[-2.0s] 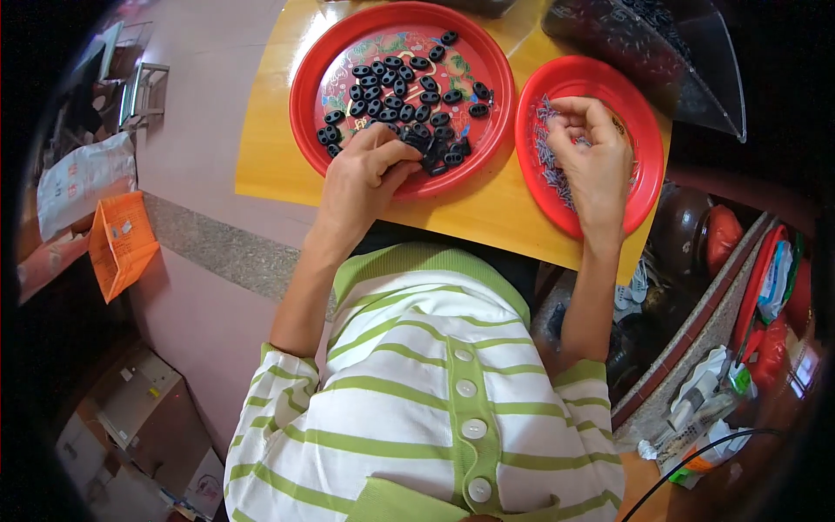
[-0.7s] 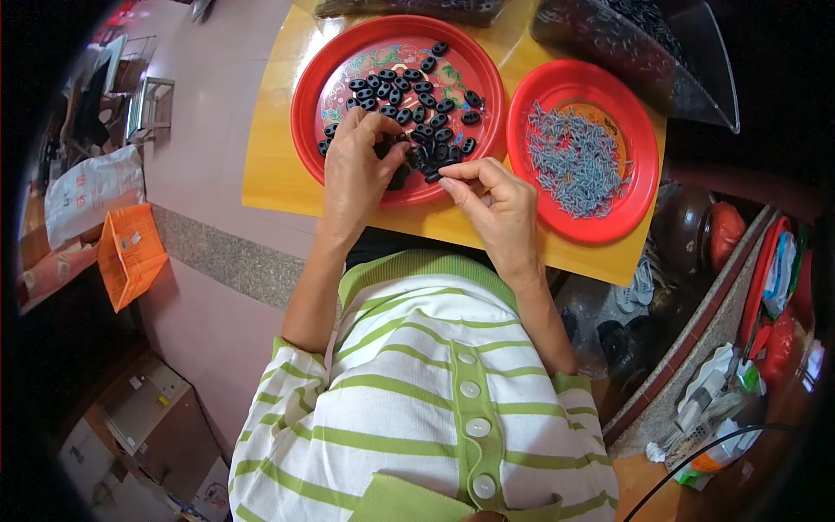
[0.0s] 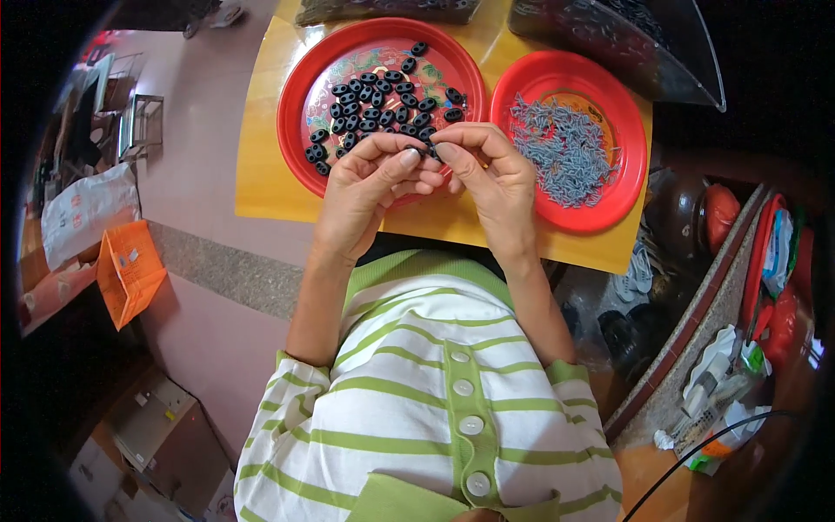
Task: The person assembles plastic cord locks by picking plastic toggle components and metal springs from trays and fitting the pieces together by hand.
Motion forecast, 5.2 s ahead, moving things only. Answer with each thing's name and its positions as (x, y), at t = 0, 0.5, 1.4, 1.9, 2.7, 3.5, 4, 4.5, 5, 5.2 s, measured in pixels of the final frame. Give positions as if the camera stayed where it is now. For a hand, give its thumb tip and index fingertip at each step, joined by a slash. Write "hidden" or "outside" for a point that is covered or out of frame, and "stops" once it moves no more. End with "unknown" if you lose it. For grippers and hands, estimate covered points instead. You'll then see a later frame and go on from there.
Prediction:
black plastic cord lock housing: (434, 153) (430, 156) (431, 149) (451, 114) (454, 121) (444, 131) (442, 131) (442, 129) (437, 128) (436, 130)
black plastic cord lock plunger: (416, 151) (421, 153) (425, 148) (420, 151) (429, 159) (422, 140) (423, 138) stops
left hand: (405, 153)/(422, 142) (411, 156)/(427, 151) (422, 152)/(433, 152) (413, 156)/(425, 152) (422, 164)/(435, 158) (413, 146)/(424, 142) unknown
right hand: (447, 149)/(441, 139) (446, 151)/(439, 142) (445, 154)/(440, 151) (468, 130)/(469, 121) (463, 124)/(468, 111) (459, 139)/(453, 124) (452, 141)/(449, 124) (453, 137)/(450, 122) (450, 138)/(447, 122) (447, 141)/(442, 127)

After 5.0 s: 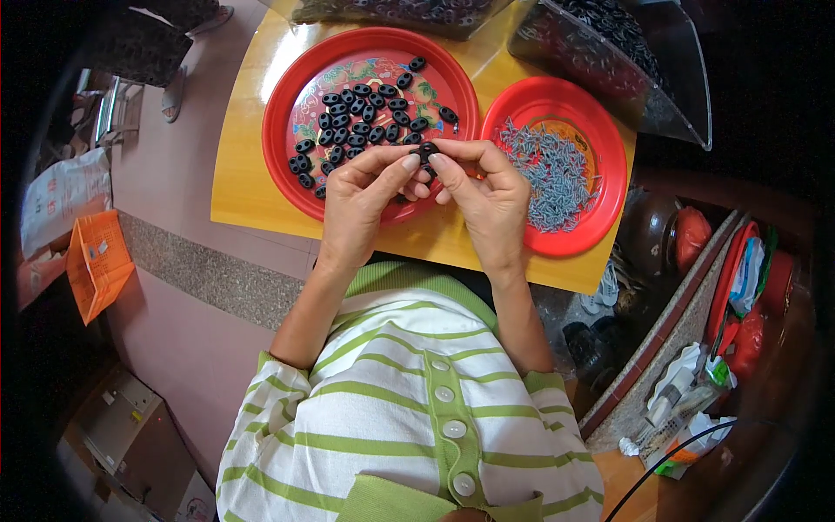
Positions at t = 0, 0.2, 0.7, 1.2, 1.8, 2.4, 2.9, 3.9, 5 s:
black plastic cord lock housing: (429, 150) (427, 152) (423, 148) (432, 159) (437, 222) hidden hidden hidden hidden
black plastic cord lock plunger: (417, 154) (420, 155) (417, 147) (426, 156) (433, 222) hidden hidden hidden hidden
left hand: (408, 160)/(420, 150) (411, 161)/(422, 151) (399, 147)/(412, 145) (409, 157)/(418, 132) (428, 228)/(430, 213) (343, 167)/(343, 154) (381, 186)/(376, 171) (435, 203)/(437, 196) (435, 204)/(448, 200)
right hand: (442, 162)/(440, 146) (438, 165)/(434, 150) (424, 166)/(435, 136) (427, 181)/(440, 153) (432, 238)/(437, 216) (661, 90)/(673, 81) (590, 114)/(590, 108) (516, 154)/(523, 153) (484, 219)/(487, 209)

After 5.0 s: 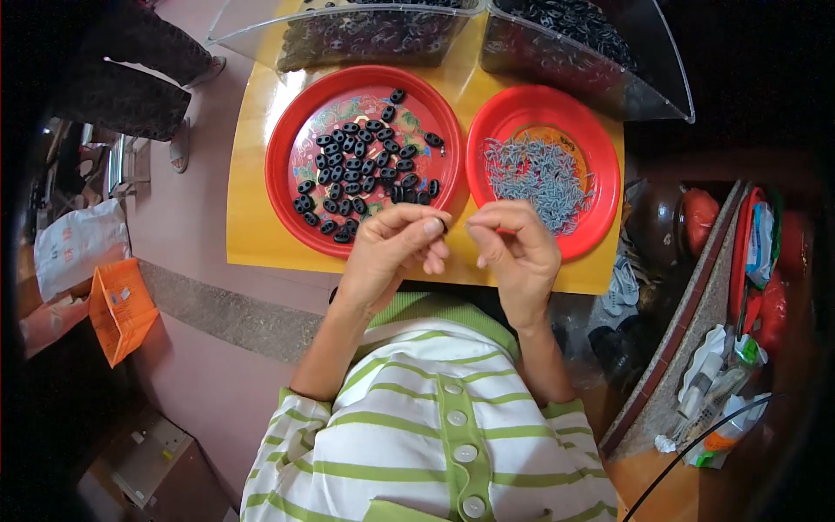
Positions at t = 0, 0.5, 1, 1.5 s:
black plastic cord lock plunger: (441, 226) (420, 196) (418, 196) (426, 200)
small metal spring: (466, 224) (440, 209) (430, 197) (437, 199)
left hand: (429, 224)/(442, 218) (413, 207)/(416, 175) (411, 202)/(416, 193) (419, 203)/(425, 198)
right hand: (476, 231)/(477, 221) (454, 214)/(451, 204) (447, 199)/(443, 192) (451, 201)/(443, 197)

